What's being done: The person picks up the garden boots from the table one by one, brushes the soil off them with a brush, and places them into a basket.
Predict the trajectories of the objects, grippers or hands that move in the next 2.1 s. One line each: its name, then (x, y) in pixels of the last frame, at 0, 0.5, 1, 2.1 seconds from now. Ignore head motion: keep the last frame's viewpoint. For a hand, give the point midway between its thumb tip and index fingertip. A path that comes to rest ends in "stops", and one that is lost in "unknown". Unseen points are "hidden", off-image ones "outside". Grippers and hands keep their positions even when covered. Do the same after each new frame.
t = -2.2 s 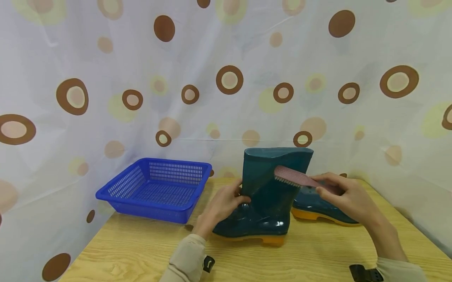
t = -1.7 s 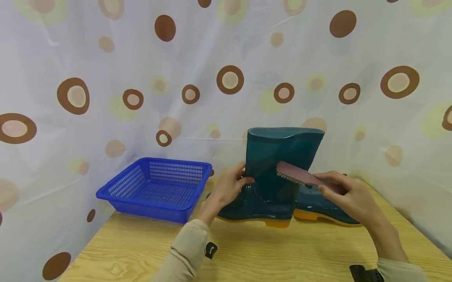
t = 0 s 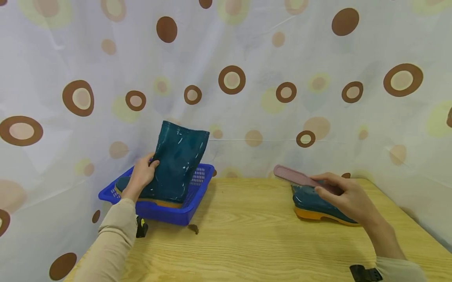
teal rubber boot with yellow sole: (172, 169) (182, 184) (183, 186) (182, 188)
pink brush: (305, 180) (304, 181) (304, 180) (315, 181)
left hand: (166, 155) (177, 170) (180, 167) (252, 162)
right hand: (315, 184) (315, 185) (315, 184) (325, 187)

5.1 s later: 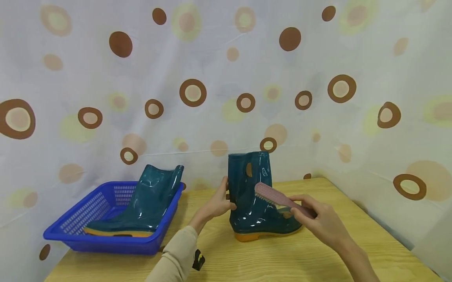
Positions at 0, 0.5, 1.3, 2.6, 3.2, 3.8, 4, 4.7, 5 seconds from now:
teal rubber boot with yellow sole: (255, 204) (250, 207) (236, 212) (232, 212) stops
pink brush: (282, 199) (273, 197) (262, 184) (250, 182) (250, 188) (251, 192) (252, 194) (249, 188) (250, 194)
left hand: (243, 191) (238, 187) (222, 195) (216, 201) (215, 199) (215, 200) (215, 197) stops
right hand: (293, 203) (283, 200) (272, 190) (261, 186) (261, 188) (262, 190) (262, 191) stops

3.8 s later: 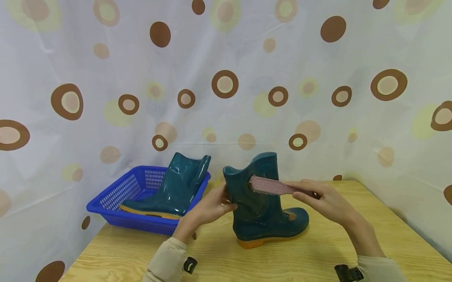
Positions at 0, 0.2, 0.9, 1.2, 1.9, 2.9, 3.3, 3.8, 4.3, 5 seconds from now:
pink brush: (281, 188) (282, 190) (280, 184) (280, 190) (281, 181) (286, 179) (281, 183) (282, 189) (284, 182) (281, 190)

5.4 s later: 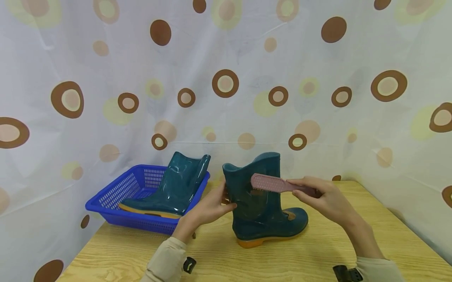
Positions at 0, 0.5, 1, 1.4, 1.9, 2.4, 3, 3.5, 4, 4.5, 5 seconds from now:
teal rubber boot with yellow sole: (258, 205) (258, 206) (258, 203) (250, 202) (242, 197) stops
pink brush: (282, 185) (280, 195) (279, 213) (284, 198) (289, 186) (287, 199) (288, 206) stops
left hand: (242, 188) (241, 187) (240, 186) (234, 185) (224, 180) stops
right hand: (294, 187) (289, 194) (288, 208) (294, 197) (298, 189) (291, 200) (291, 209) (290, 205) (289, 210) (292, 209) (290, 206)

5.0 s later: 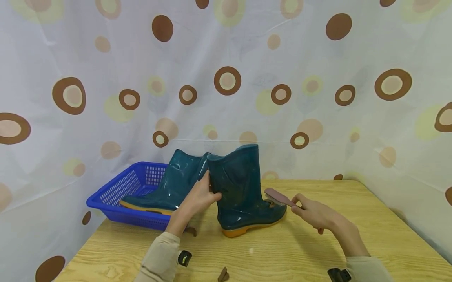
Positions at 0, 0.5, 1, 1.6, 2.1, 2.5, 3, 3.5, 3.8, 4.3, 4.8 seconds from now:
left hand: (224, 180) (224, 179) (224, 180) (224, 180) (224, 180) (225, 180) (224, 180) (225, 181) (226, 180) (229, 185) (230, 194)

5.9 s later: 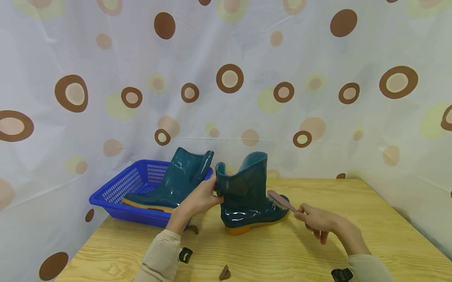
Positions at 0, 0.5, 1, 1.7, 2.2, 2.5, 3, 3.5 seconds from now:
pink brush: (290, 207) (291, 203) (286, 209) (297, 205) (306, 213) (299, 211) (307, 208) (295, 207)
right hand: (297, 214) (298, 209) (290, 211) (300, 209) (310, 215) (305, 213) (311, 212) (299, 211)

